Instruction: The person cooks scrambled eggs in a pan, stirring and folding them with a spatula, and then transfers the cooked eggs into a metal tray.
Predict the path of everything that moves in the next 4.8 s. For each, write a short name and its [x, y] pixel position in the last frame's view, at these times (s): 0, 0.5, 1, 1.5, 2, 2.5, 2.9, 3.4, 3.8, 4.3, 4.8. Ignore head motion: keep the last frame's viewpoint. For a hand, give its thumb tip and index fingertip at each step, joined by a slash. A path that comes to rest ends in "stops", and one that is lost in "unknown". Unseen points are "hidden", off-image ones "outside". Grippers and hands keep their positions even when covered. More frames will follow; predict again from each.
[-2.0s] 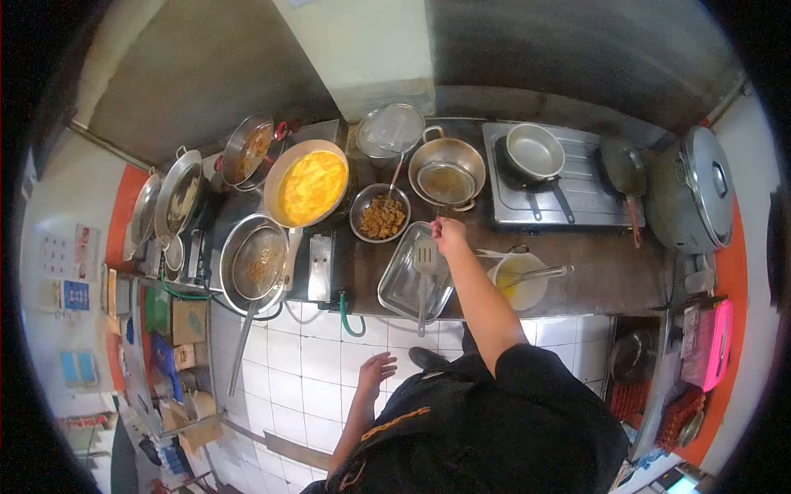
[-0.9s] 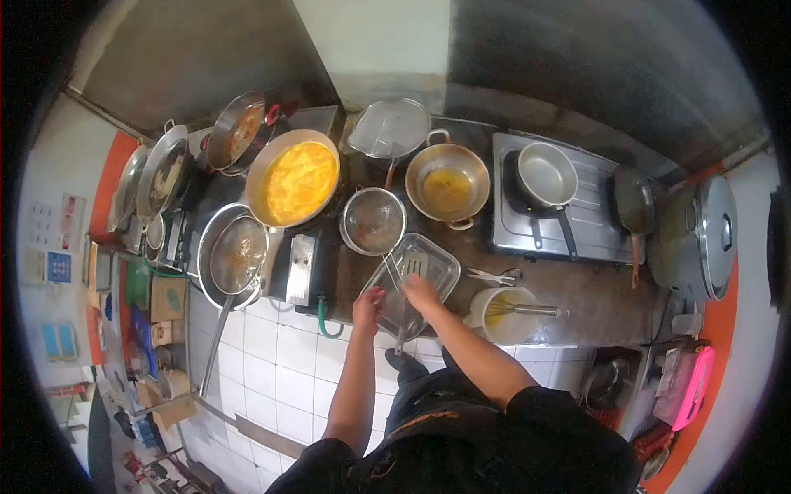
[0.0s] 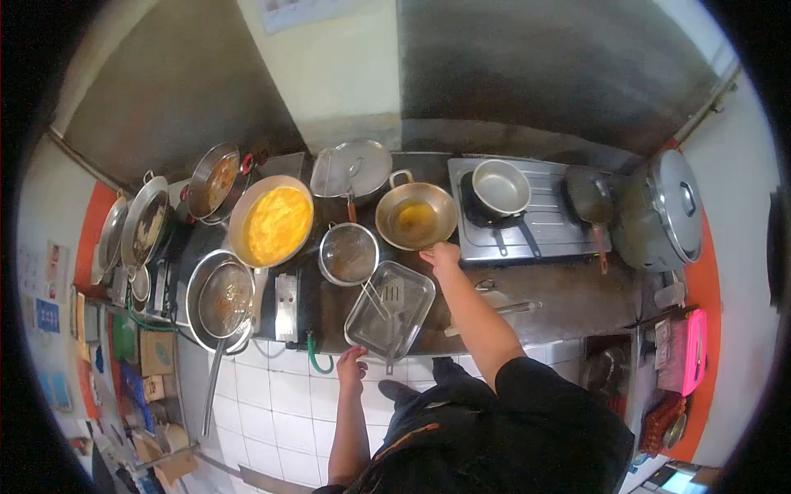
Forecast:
small two-handled brass-colored wok: [417, 216] [431, 213] [607, 235] [650, 231] [624, 188] [601, 192] stops
black square grill pan with wooden handle: [590, 195] [590, 195] [590, 195] [587, 192] [597, 242] [602, 281] [608, 283] [619, 294] stops
left hand: [357, 351]/[359, 347] [385, 351]/[389, 345] [579, 340]/[581, 337] [614, 250]/[609, 247] [604, 297]/[598, 300] [584, 337]/[588, 319] [595, 334]/[586, 334] [611, 338]/[607, 338] [603, 307]/[595, 312] [595, 259]/[588, 263] [589, 258]/[590, 264]
right hand: [435, 243]/[432, 241] [467, 255]/[461, 251] [639, 280]/[632, 276] [670, 266]/[665, 264] [649, 219]/[644, 216] [620, 218]/[617, 216] [619, 219]/[615, 218] [630, 296]/[622, 295] [628, 346]/[622, 342] [621, 360]/[617, 357] [613, 375]/[607, 375]

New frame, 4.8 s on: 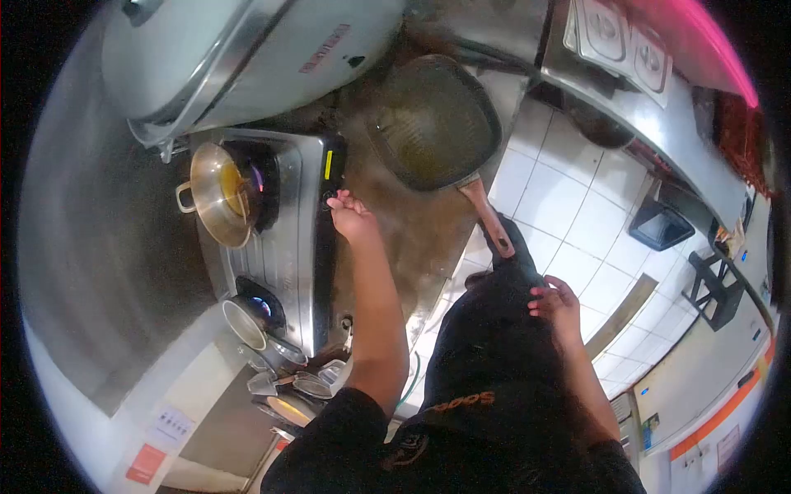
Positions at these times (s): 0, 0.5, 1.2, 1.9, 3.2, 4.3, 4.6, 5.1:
slotted spatula: [350, 379] [350, 379] [350, 379] [350, 379] [362, 404] [283, 399] [283, 406] [301, 434]
yellow scrambled eggs: [295, 408] [295, 408] [295, 408] [295, 408] [295, 408] [297, 409] [298, 411] [295, 437]
left hand: [329, 198]/[341, 192] [333, 194]/[347, 200] [401, 379]/[403, 373] [478, 407]/[479, 402] [415, 437]/[415, 433] [341, 440]/[333, 438] [339, 443]/[331, 442] [338, 441]/[334, 435]
right hand: [550, 289]/[547, 280] [475, 266]/[474, 243] [236, 185]/[234, 181] [350, 378]/[347, 372] [378, 424]/[381, 422] [294, 421]/[293, 421] [291, 425]/[292, 424] [296, 454]/[297, 449]

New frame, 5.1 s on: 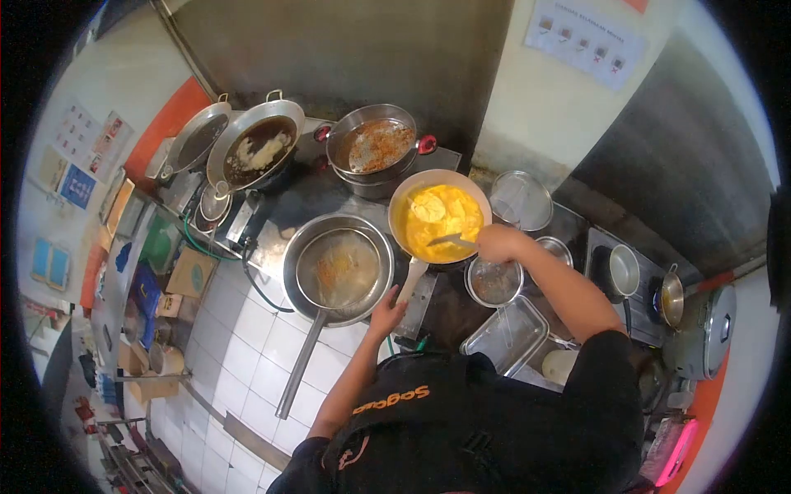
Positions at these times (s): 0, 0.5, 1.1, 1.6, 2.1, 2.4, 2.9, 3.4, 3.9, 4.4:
slotted spatula: [447, 240] [436, 243] [442, 225] [412, 222] [432, 196] [469, 219] [460, 206] [415, 206] [462, 243] [465, 250]
left hand: [406, 303]/[397, 287] [406, 299]/[407, 289] [405, 299]/[402, 284] [407, 300]/[404, 283] [408, 302]/[402, 285] [380, 337]/[380, 330] [346, 423]/[345, 423] [347, 409]/[347, 408] [351, 415]/[349, 414] [357, 369]/[359, 367]
right hand: [490, 254]/[489, 254] [449, 273]/[448, 265] [477, 225]/[482, 228] [439, 242]/[445, 249] [431, 211]/[432, 214] [463, 224]/[464, 224] [459, 216]/[460, 220] [455, 213]/[448, 207] [497, 245]/[504, 243] [478, 274]/[479, 269]

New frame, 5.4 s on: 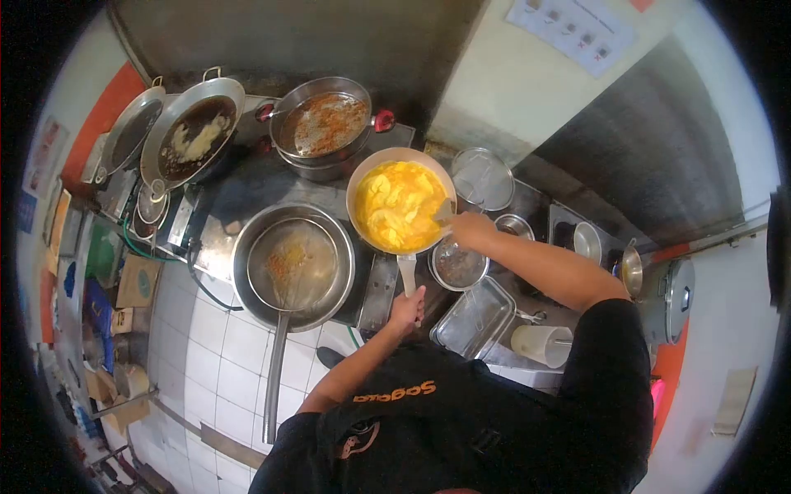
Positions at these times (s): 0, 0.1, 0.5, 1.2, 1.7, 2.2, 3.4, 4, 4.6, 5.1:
slotted spatula: [445, 215] [442, 211] [431, 194] [444, 197] [394, 180] [427, 227] [421, 240] [384, 200] [415, 187] [449, 201]
yellow scrambled eggs: [400, 206] [400, 205] [403, 207] [403, 206] [410, 212] [421, 214] [417, 209] [416, 206] [415, 210] [407, 208]
left hand: [423, 286]/[420, 299] [425, 286]/[419, 299] [421, 286]/[420, 299] [419, 287]/[423, 303] [418, 288]/[419, 303] [410, 289]/[409, 303] [380, 279]/[379, 291] stops
right hand: [460, 238]/[456, 231] [462, 234]/[458, 226] [446, 219]/[444, 216] [433, 209]/[433, 211] [430, 195]/[421, 184] [467, 238]/[460, 237] [473, 232]/[460, 232] [409, 220]/[406, 220] [416, 195]/[420, 197] [438, 214]/[433, 212]

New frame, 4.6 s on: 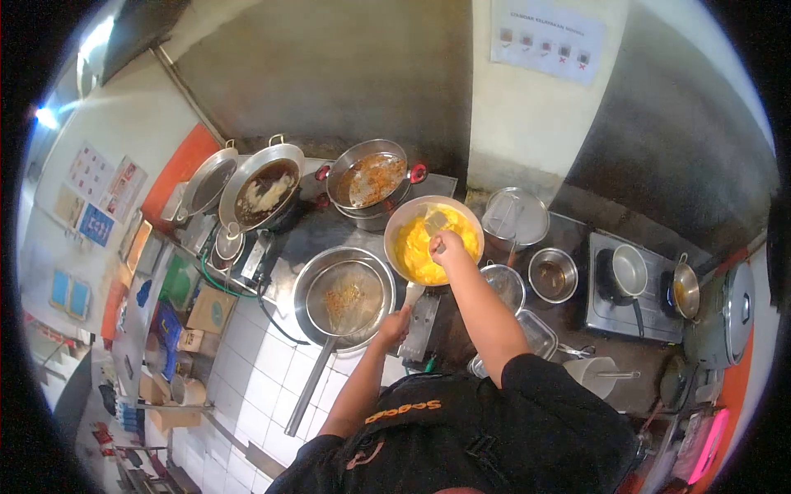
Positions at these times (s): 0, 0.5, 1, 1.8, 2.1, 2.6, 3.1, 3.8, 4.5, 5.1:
slotted spatula: [435, 225] [469, 235] [420, 216] [437, 269] [430, 241] [438, 254] [447, 253] [433, 256] [418, 246] [423, 267]
right hand: [436, 231]/[440, 233] [460, 247]/[456, 246] [447, 232]/[444, 226] [453, 291]/[448, 278] [443, 265]/[439, 255] [470, 248]/[471, 249] [464, 281]/[459, 270] [465, 250]/[467, 253] [429, 261]/[428, 258] [460, 261]/[455, 261]

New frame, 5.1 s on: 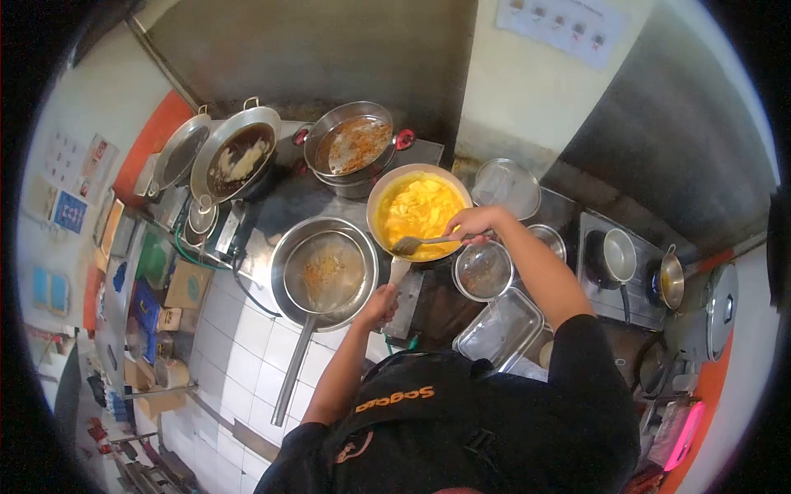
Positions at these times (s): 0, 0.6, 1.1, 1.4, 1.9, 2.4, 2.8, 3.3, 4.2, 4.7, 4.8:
slotted spatula: [412, 245] [397, 202] [416, 187] [424, 210] [457, 206] [434, 189] [413, 207] [430, 250] [421, 211] [450, 230] [449, 222]
right hand: [452, 239]/[446, 238] [411, 218]/[412, 218] [408, 196]/[409, 194] [426, 206]/[430, 204] [443, 220]/[442, 218] [444, 199]/[441, 195] [444, 210]/[438, 206] [455, 268]/[448, 263] [462, 212]/[466, 214] [470, 249]/[468, 244] [470, 243]/[469, 238]

